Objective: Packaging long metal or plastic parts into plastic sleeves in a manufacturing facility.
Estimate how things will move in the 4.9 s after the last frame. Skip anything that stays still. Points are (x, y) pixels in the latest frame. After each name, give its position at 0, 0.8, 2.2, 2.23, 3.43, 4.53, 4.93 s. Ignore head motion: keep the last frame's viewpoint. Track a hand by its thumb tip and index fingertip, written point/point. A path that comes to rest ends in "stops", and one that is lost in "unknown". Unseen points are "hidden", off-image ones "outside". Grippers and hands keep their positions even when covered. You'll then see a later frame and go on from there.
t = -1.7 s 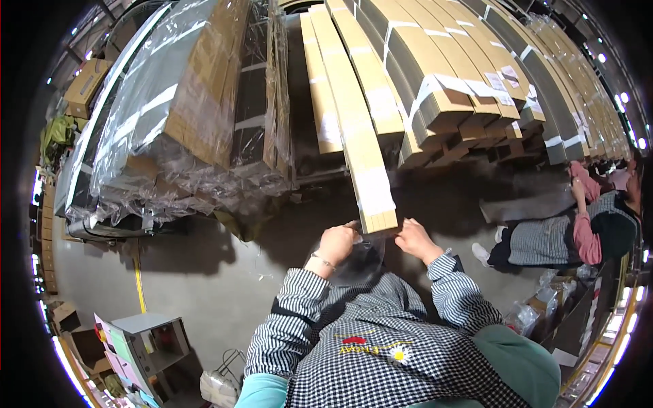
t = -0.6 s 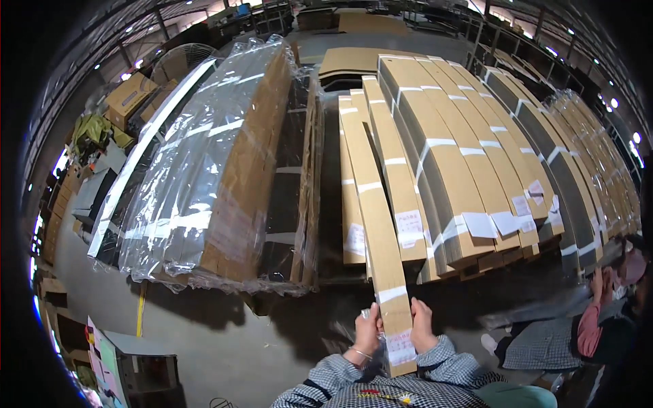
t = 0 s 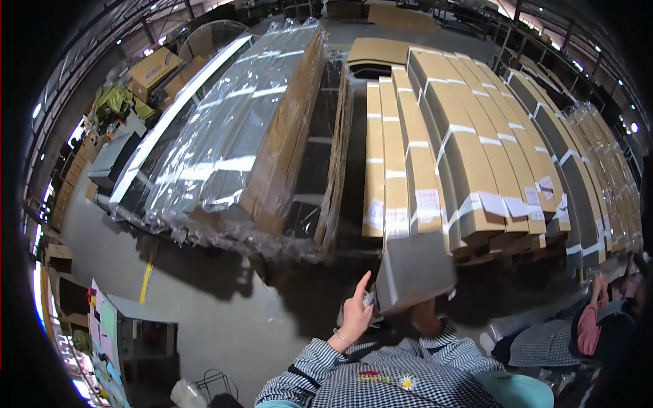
long strapped cardboard strip bundle: (415, 273) (405, 301) (259, 122) stops
long strapped cardboard strip bundle: (418, 151) (418, 151) (415, 157) (417, 157) (402, 233) (405, 180) (399, 181)
clear plastic sleeves: (371, 306) (373, 396) (312, 311) (316, 313) (351, 354) (376, 280) (375, 307)
left hand: (370, 300)/(365, 273) (381, 378)/(379, 381) (290, 283)/(296, 270) (296, 280)/(302, 267) (347, 327)/(352, 333) (378, 259)/(378, 255) (369, 274)/(370, 285)
right hand: (411, 284)/(408, 280) (393, 340)/(390, 322) (415, 220)/(423, 198) (416, 221)/(422, 198) (386, 343)/(384, 352) (416, 262)/(417, 259) (409, 275)/(410, 283)

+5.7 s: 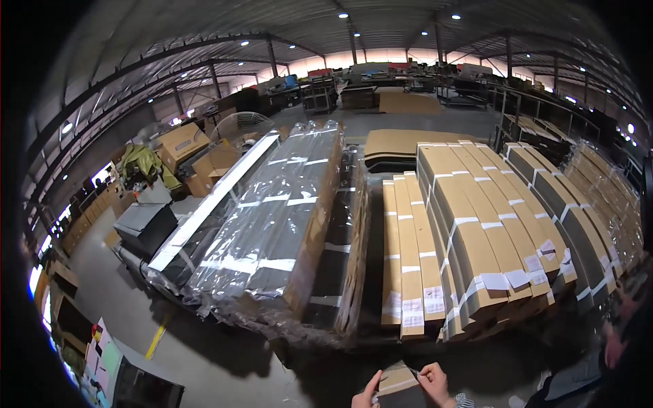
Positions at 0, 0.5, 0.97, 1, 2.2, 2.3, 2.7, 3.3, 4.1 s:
long strapped cardboard strip bundle: (396, 381) (392, 393) outside outside (352, 233) (345, 234) (329, 247) stops
long strapped cardboard strip bundle: (408, 245) (408, 245) (408, 245) (408, 245) (408, 245) (408, 245) (401, 246) (387, 325) (387, 325)
clear plastic sleeves: (377, 400) outside outside outside (292, 406) (298, 401) (313, 386) (334, 401) outside
left hand: (378, 392)/(378, 372) (362, 400)/(373, 385) outside/(371, 405) outside/(372, 407) (271, 386)/(268, 378) (278, 379)/(278, 371) (296, 370)/(296, 362) (313, 373)/(312, 360) (355, 393)/(363, 400)
right hand: (416, 375)/(421, 373) (416, 366)/(417, 364) (411, 376)/(413, 374) (411, 377)/(412, 374) (369, 183)/(362, 190) (369, 197)/(361, 205) (401, 323)/(410, 304) outside/(362, 401) (402, 390)/(398, 404)

